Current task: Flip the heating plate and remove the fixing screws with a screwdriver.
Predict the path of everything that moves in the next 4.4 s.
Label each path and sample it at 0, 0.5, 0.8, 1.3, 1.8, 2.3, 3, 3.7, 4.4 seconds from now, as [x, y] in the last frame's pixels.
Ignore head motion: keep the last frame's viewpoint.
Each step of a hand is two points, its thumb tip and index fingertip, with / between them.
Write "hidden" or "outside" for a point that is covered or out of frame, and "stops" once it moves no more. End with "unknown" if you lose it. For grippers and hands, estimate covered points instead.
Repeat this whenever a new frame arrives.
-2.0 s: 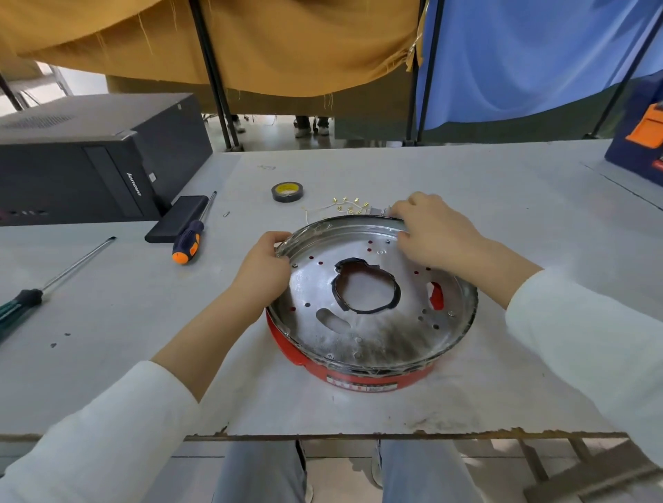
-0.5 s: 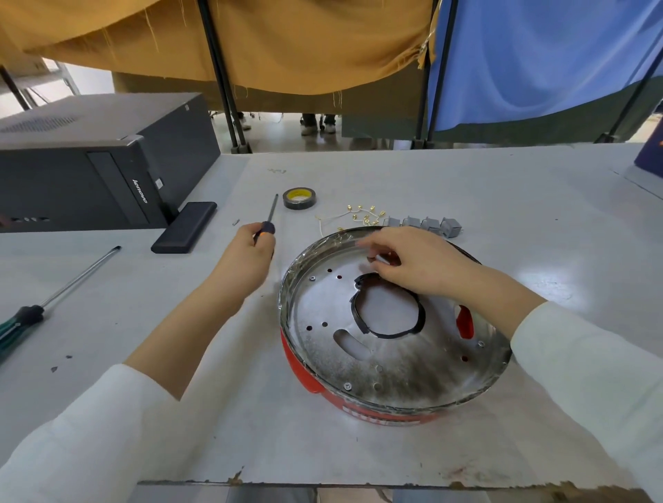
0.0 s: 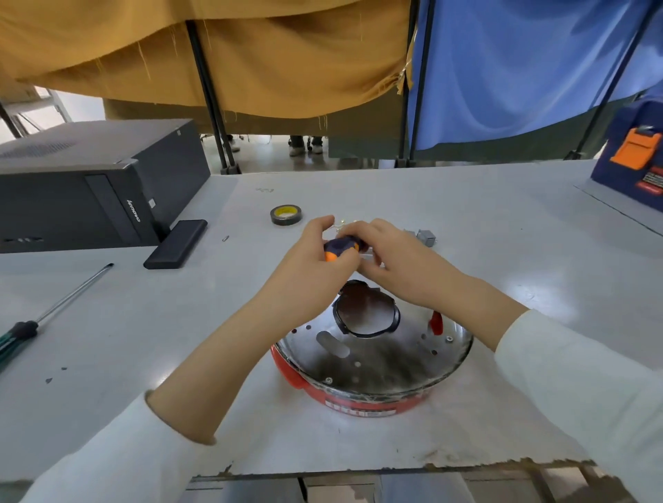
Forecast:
navy and orange screwdriver: [345, 247] [389, 203] [397, 162] [381, 168] [370, 171] [373, 172] [359, 168] [344, 170] [343, 168]
left hand: [357, 241]/[340, 206] [295, 265]/[294, 252] [290, 254]/[306, 256] [297, 248]/[318, 252] [297, 249]/[315, 250] [298, 251]/[314, 247] [310, 258]/[323, 246] [309, 252]/[317, 255] [307, 254]/[316, 255]
right hand: [350, 256]/[337, 236] [368, 211]/[371, 209] [364, 178]/[369, 175] [357, 174]/[361, 178] [348, 176]/[352, 179] [350, 180]/[355, 182] [339, 173]/[346, 177] [321, 176]/[327, 176] [319, 173]/[328, 169]

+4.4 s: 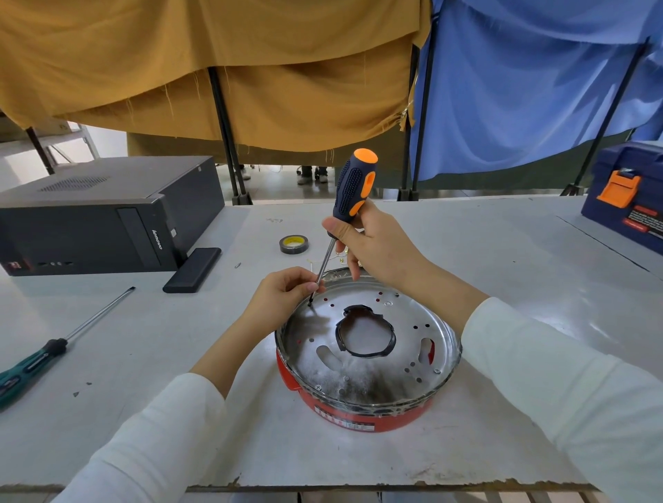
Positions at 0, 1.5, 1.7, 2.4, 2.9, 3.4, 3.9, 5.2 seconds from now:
navy and orange screwdriver: [344, 214] [345, 215] [342, 214] [311, 197] stops
left hand: [313, 282]/[320, 283] [312, 282]/[324, 286] [310, 281]/[324, 287] [311, 275]/[326, 280] [311, 264]/[323, 260] [312, 265]/[322, 260] [301, 263]/[323, 267] [310, 272]/[325, 267]
right hand: [325, 215]/[332, 212] [321, 218]/[332, 208] [317, 216]/[331, 204] [293, 197]/[306, 203] [300, 195]/[308, 201] [296, 205]/[308, 203] [305, 205]/[307, 205] [298, 197]/[299, 184]

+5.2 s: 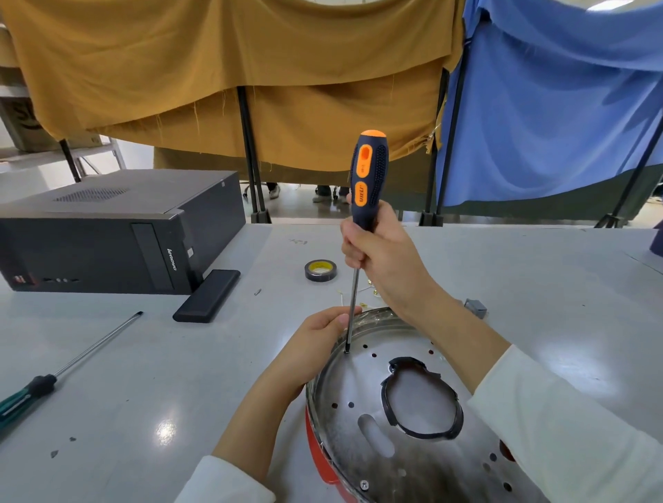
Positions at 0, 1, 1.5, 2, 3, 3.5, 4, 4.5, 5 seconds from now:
navy and orange screwdriver: [363, 223] [385, 223] [378, 224] [380, 226] [388, 225] [385, 226] [381, 225] [386, 223] [393, 224]
left hand: [347, 311]/[366, 305] [361, 314]/[380, 310] [364, 318]/[383, 310] stops
right hand: [343, 222]/[346, 205] [367, 198]/[384, 198] [374, 198]/[370, 200] [384, 198]/[360, 199] [393, 195]/[379, 202] [381, 186]/[389, 201] [384, 203]/[380, 204] [364, 205]/[386, 198] [376, 204]/[382, 203]

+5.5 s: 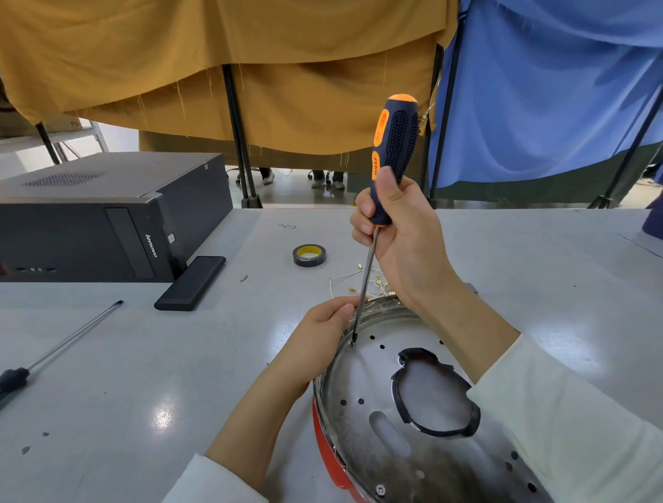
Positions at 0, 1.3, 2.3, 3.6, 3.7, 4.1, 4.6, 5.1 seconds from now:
navy and orange screwdriver: [381, 203] [367, 201] [370, 201] [366, 201] [365, 201] [366, 200] [394, 189] [492, 206]
small silver screw: [352, 344] [352, 344] [352, 344] [352, 344] [352, 344] [352, 344] [354, 332] [368, 328]
left hand: [350, 300]/[373, 297] [349, 301]/[371, 293] [349, 300]/[372, 293] [350, 300]/[371, 293] [351, 300]/[372, 293] [351, 301]/[370, 294] [347, 307]/[368, 314] [378, 345]/[375, 316]
right hand: [375, 174]/[369, 180] [382, 178]/[342, 181] [380, 182]/[347, 183] [374, 184]/[340, 190] [369, 181]/[336, 190] [376, 185]/[338, 192] [389, 165]/[367, 183] [466, 178]/[477, 204]

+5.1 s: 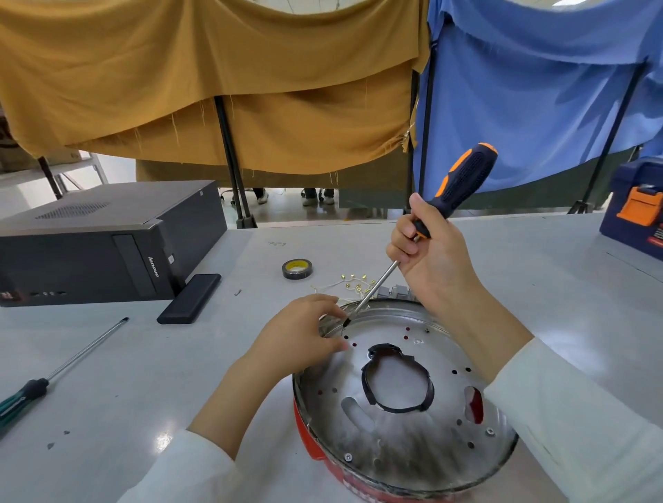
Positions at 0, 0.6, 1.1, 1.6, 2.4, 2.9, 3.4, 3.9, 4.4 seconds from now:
round metal heating plate with red base: [404, 398] [404, 398] [404, 398] [404, 398] [404, 398] [404, 398] [407, 403] [371, 380] [378, 389]
navy and orange screwdriver: [429, 220] [430, 233] [391, 322] [383, 341] [385, 342] [384, 342] [405, 295] [411, 318] [404, 332]
small silver screw: [343, 327] [316, 313] hidden hidden hidden hidden hidden hidden hidden
left hand: [351, 341]/[349, 316] [315, 311]/[324, 309] [292, 309]/[293, 305] [290, 309]/[292, 307] [300, 293]/[299, 295] [303, 285]/[306, 285] [364, 312]/[370, 300] [287, 330]/[297, 307] [328, 311]/[326, 294]
right hand: [408, 198]/[417, 219] [410, 212]/[396, 250] [371, 317]/[365, 323] [382, 344]/[367, 342] [379, 341]/[366, 339] [377, 342]/[366, 337] [376, 303]/[379, 298] [397, 328]/[387, 316] [388, 346]/[380, 331]

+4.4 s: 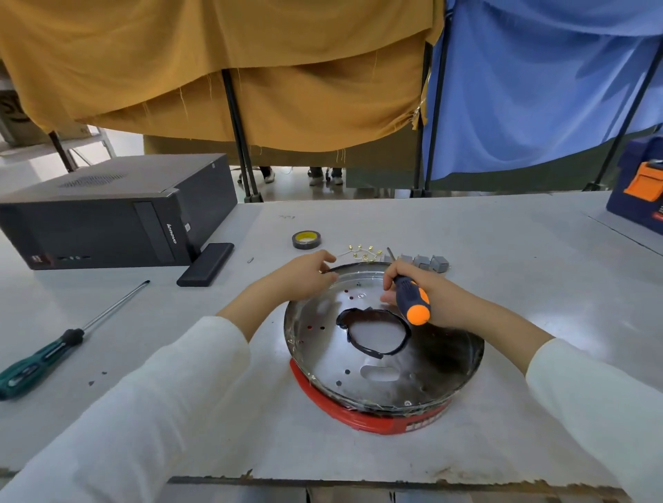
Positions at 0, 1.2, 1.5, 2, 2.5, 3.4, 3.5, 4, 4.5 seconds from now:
round metal heating plate with red base: [381, 344] [376, 361] stops
navy and orange screwdriver: [407, 291] [427, 199] [422, 208] [421, 209] [378, 183] [351, 181] [350, 181] [357, 182] [357, 181]
left hand: [337, 274]/[335, 259] [325, 276]/[339, 277] [328, 276]/[339, 276] [327, 276]/[339, 275] [326, 278]/[340, 276] stops
right hand: [392, 305]/[385, 291] [396, 193]/[399, 227] [390, 203]/[397, 239] [388, 205]/[395, 240] [357, 179]/[366, 209] [344, 177]/[341, 188] [341, 177]/[339, 185] [329, 185]/[357, 195] [337, 174]/[343, 175]

